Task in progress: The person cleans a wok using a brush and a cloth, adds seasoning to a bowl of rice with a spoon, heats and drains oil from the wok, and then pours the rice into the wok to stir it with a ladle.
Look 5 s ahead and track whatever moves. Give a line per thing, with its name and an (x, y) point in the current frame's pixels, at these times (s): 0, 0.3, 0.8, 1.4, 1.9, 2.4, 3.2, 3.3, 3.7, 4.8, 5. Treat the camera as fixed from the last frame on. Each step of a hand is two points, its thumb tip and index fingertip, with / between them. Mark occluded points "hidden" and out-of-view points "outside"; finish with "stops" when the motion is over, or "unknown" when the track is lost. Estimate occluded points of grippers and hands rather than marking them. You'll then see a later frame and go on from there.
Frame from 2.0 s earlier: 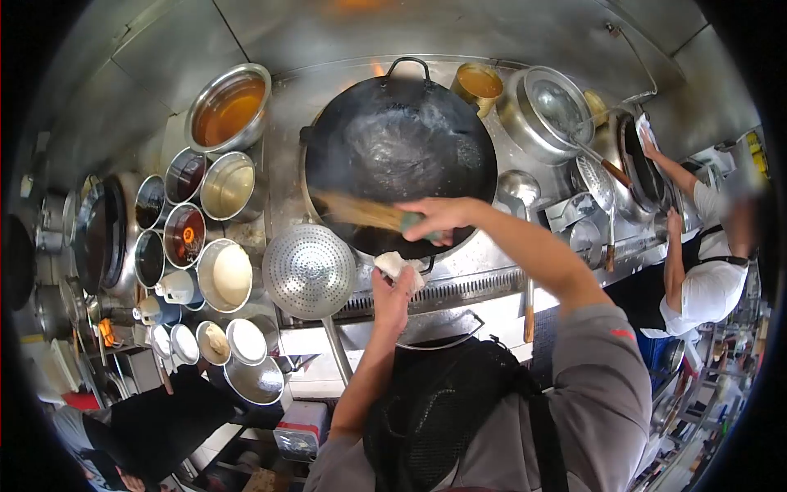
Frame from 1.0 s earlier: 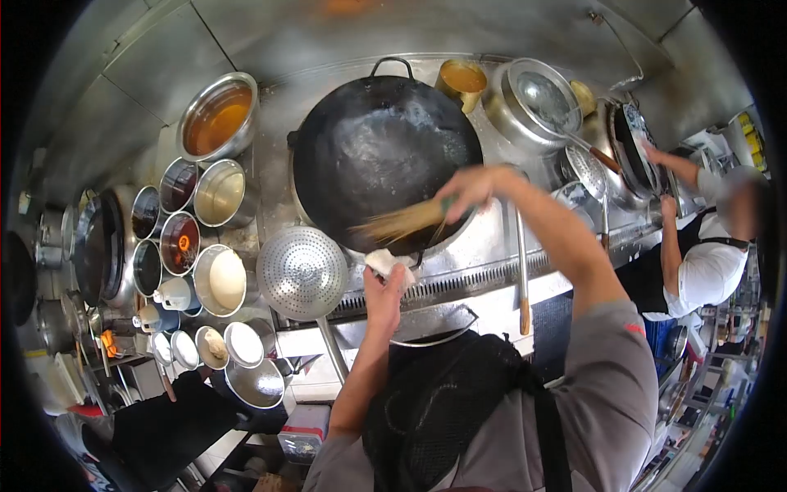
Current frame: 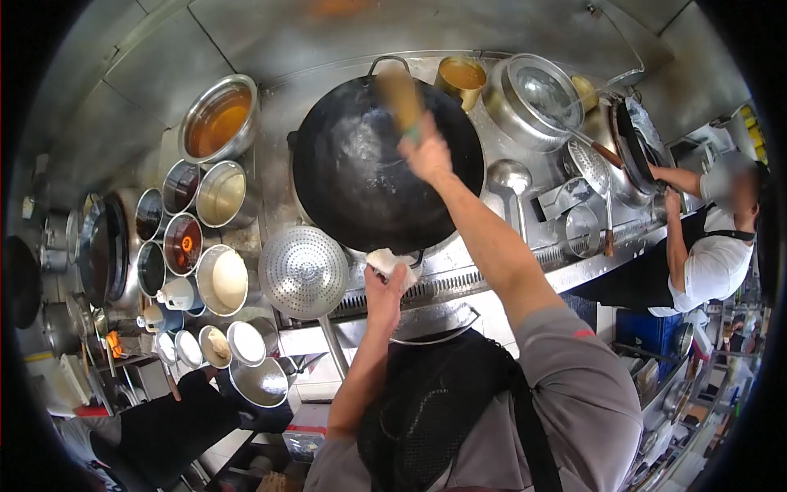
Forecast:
bamboo wok brush: (405, 108) (455, 130) (401, 225) (404, 232) (541, 199) (496, 275) hidden hidden hidden hidden hidden
white cloth: (390, 263) (388, 263) (388, 264) (388, 265) (354, 331) (355, 328) (361, 342) (361, 342) (361, 342) hidden hidden
metal bowl of rice: hidden hidden hidden hidden hidden hidden outside outside outside (279, 491) (260, 479)
left hand: (402, 264)/(389, 253) (400, 263)/(387, 253) (399, 265)/(387, 255) (400, 267)/(384, 254) (365, 334)/(346, 316) (362, 333)/(342, 325) outside outside outside outside (288, 491)/(279, 488)
right hand: (405, 140)/(434, 114) (482, 150)/(474, 122) (445, 227)/(425, 206) (447, 230)/(438, 211) (524, 240)/(547, 223) (493, 292)/(505, 279) (402, 421)/(381, 412) (410, 437)/(391, 429) (400, 472)/(383, 460) (156, 356)/(158, 350) (152, 375)/(148, 370)

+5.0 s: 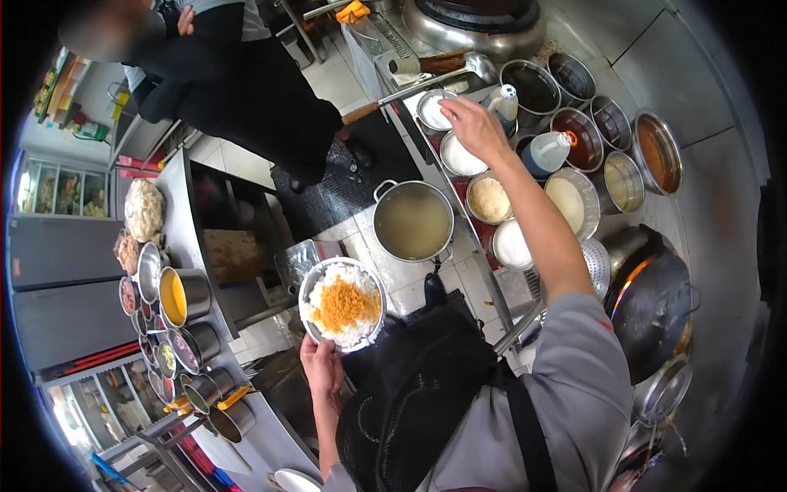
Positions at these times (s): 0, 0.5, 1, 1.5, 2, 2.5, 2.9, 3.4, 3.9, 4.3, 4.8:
metal bowl of rice: (342, 305) (359, 269) (360, 270) (364, 265) (370, 259) (378, 217) (402, 159) (409, 171) (422, 172) (415, 186) (418, 195)
small metal spoon: hidden (467, 111) (489, 125) (495, 127) (498, 130) (503, 133) (502, 128) (497, 157) (527, 163) (513, 202) (545, 215)
left hand: (331, 337)/(325, 321) (341, 305)/(338, 286) (344, 304)/(342, 289) (346, 298)/(344, 284) (351, 294)/(349, 279) (358, 251)/(358, 239) (383, 182)/(384, 172) (386, 198)/(389, 185) (396, 197)/(396, 188) (390, 211)/(391, 198) (391, 220)/(393, 207)
right hand: (447, 110)/(446, 101) (472, 96)/(469, 105) (496, 116)/(486, 115) (505, 118)/(495, 118) (507, 121)/(499, 121) (506, 123)/(498, 122) (522, 121)/(510, 120) (503, 151)/(495, 153) (551, 163)/(537, 160) (518, 196)/(512, 199) (561, 210)/(549, 208)

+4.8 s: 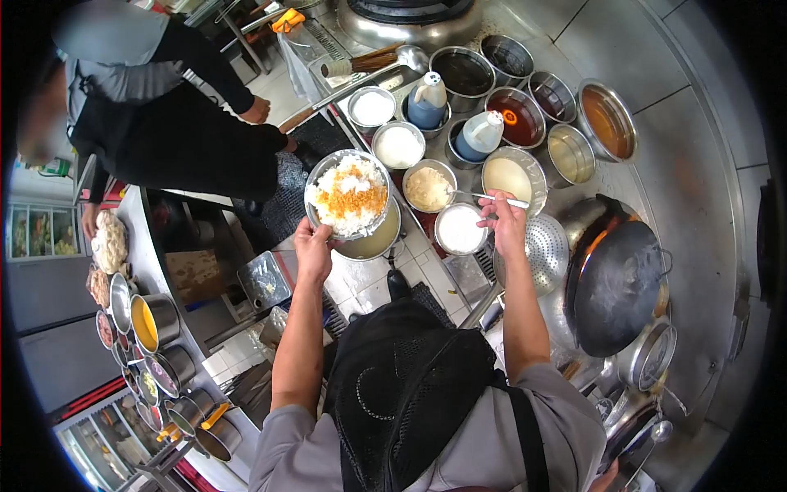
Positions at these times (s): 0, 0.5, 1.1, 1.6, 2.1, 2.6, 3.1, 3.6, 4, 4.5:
metal bowl of rice: (348, 194) (361, 199) (362, 214) (249, 369) (266, 467) hidden hidden hidden hidden hidden
small metal spoon: (484, 197) (476, 182) (451, 197) hidden hidden hidden hidden hidden hidden hidden
left hand: (328, 223)/(328, 209) (341, 224)/(342, 212) (340, 246)/(339, 232) (265, 390)/(255, 385) (284, 463)/(284, 463) (374, 401)/(376, 394) (582, 352)/(587, 345) (578, 344)/(577, 336) (582, 345)/(582, 337) (592, 338)/(594, 326)
right hand: (500, 190)/(488, 189) (512, 180)/(496, 176) (456, 195)/(453, 188) (465, 213)/(473, 218) (409, 391)/(415, 387) (478, 389)/(473, 387) (508, 387)/(504, 381) (512, 395)/(507, 387) (513, 395)/(507, 389) (505, 393)/(501, 389)

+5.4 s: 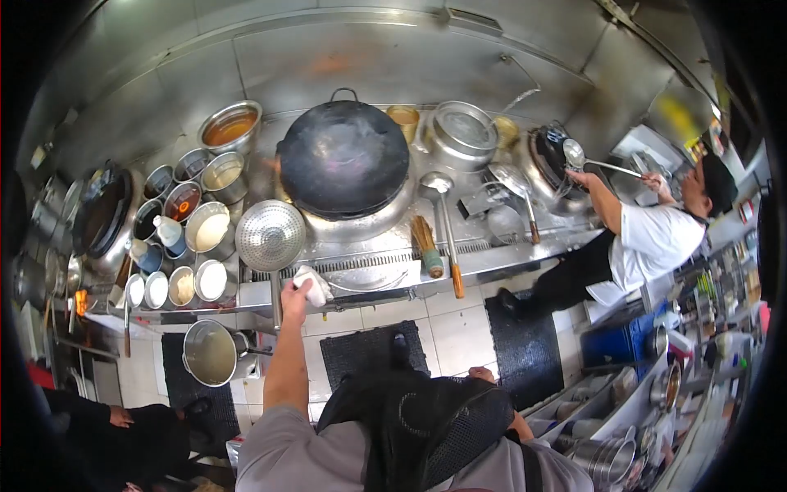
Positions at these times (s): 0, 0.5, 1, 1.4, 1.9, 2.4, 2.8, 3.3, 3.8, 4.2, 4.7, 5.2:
white cloth: (312, 287) (283, 361) (275, 383) (287, 368) (309, 340) (318, 237) (366, 206) stops
left hand: (315, 281)/(304, 274) (271, 350)/(286, 337) (263, 374)/(277, 359) (275, 357)/(290, 339) (297, 326)/(311, 322) (323, 235)/(308, 221) (365, 218)/(366, 197) (360, 227)/(370, 204) stops
right hand: (469, 367)/(468, 367) (463, 405)/(450, 395) (451, 399)/(409, 404) (382, 439)/(351, 427) (425, 331)/(418, 336) (434, 293)/(426, 300) (434, 289)/(429, 295) (435, 293)/(429, 298) stops

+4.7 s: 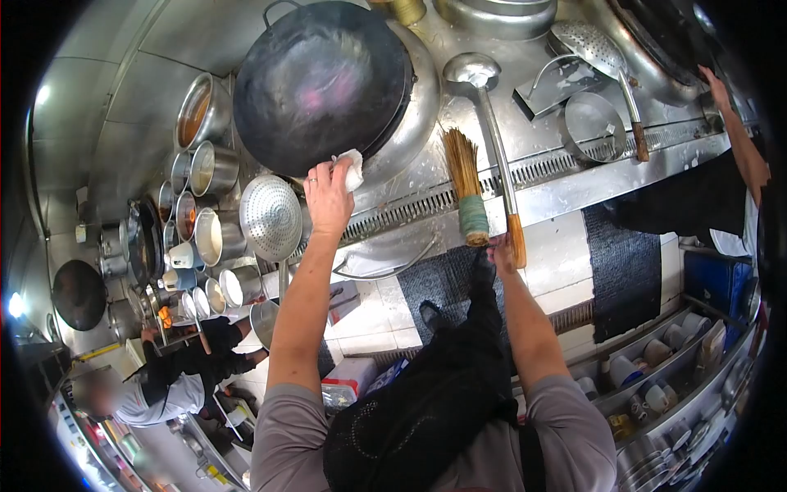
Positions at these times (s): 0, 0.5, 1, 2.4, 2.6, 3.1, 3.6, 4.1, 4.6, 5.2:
black wok: (320, 89) (321, 90) (319, 87) (319, 87) (317, 82) (318, 74) (317, 73) (312, 70) (312, 68) (322, 93)
white cloth: (350, 169) (348, 170) (334, 163) (333, 161) (326, 157) (320, 151) (319, 151) (306, 144) (306, 144) (331, 174)
left hand: (343, 185)/(349, 156) (342, 193)/(346, 159) (326, 182)/(331, 145) (329, 176)/(332, 143) (331, 164)/(325, 138) (332, 158)/(320, 133) (331, 156)/(315, 131) (320, 150)/(305, 124) (322, 150)/(304, 122) (336, 190)/(318, 155)
right hand: (500, 230)/(494, 230) (497, 232)/(493, 231) (495, 239)/(496, 228) (501, 234)/(497, 228) (502, 230)/(496, 227) (501, 226)/(494, 228) (500, 231)/(497, 226) (503, 232)/(500, 225) (508, 231)/(499, 231) (517, 246)/(534, 204)

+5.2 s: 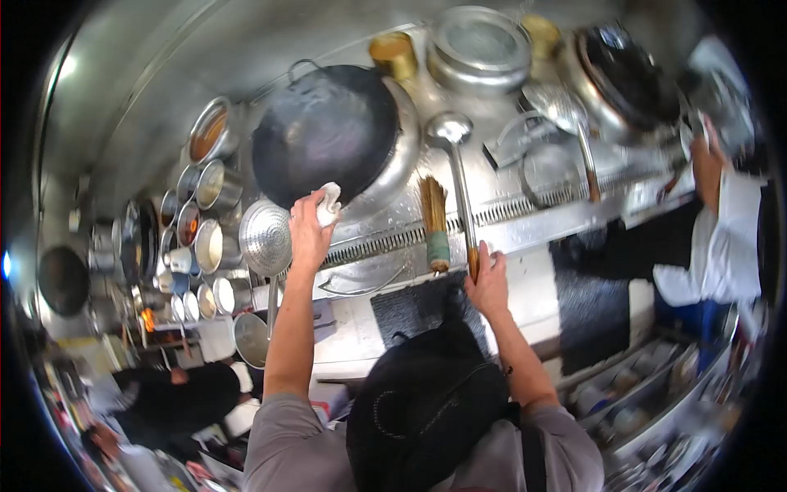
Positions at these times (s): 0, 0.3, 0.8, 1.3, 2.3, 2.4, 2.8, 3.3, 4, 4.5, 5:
black wok: (325, 135) (322, 139) (322, 139) (322, 139) (322, 139) (322, 139) (322, 139) (319, 139) (312, 145) stops
white cloth: (328, 204) (298, 281) (309, 245) (272, 263) (266, 280) (271, 282) (304, 255) (338, 208) (299, 328) (288, 349) (299, 320)
steel ladle with wooden handle: (462, 192) (464, 161) (370, 116) (204, 154) (200, 136) (201, 134) (226, 133) (321, 196) (341, 219) (379, 181) (356, 166)
left hand: (331, 217)/(320, 188) (278, 272)/(287, 264) (289, 235)/(309, 227) (262, 250)/(274, 245) (253, 265)/(266, 260) (254, 266)/(272, 261) (281, 247)/(304, 237) (329, 193)/(339, 196) (280, 320)/(295, 312) (269, 341)/(286, 332) (276, 311)/(296, 303)
right hand: (474, 273)/(488, 239) (479, 233)/(492, 209) (387, 197)/(394, 189) (202, 173)/(209, 164) (185, 138)/(187, 142) (186, 135)/(187, 139) (203, 133)/(208, 147) (332, 199)/(341, 207) (363, 249)/(363, 251) (396, 229)/(394, 193) (363, 193)/(368, 175)

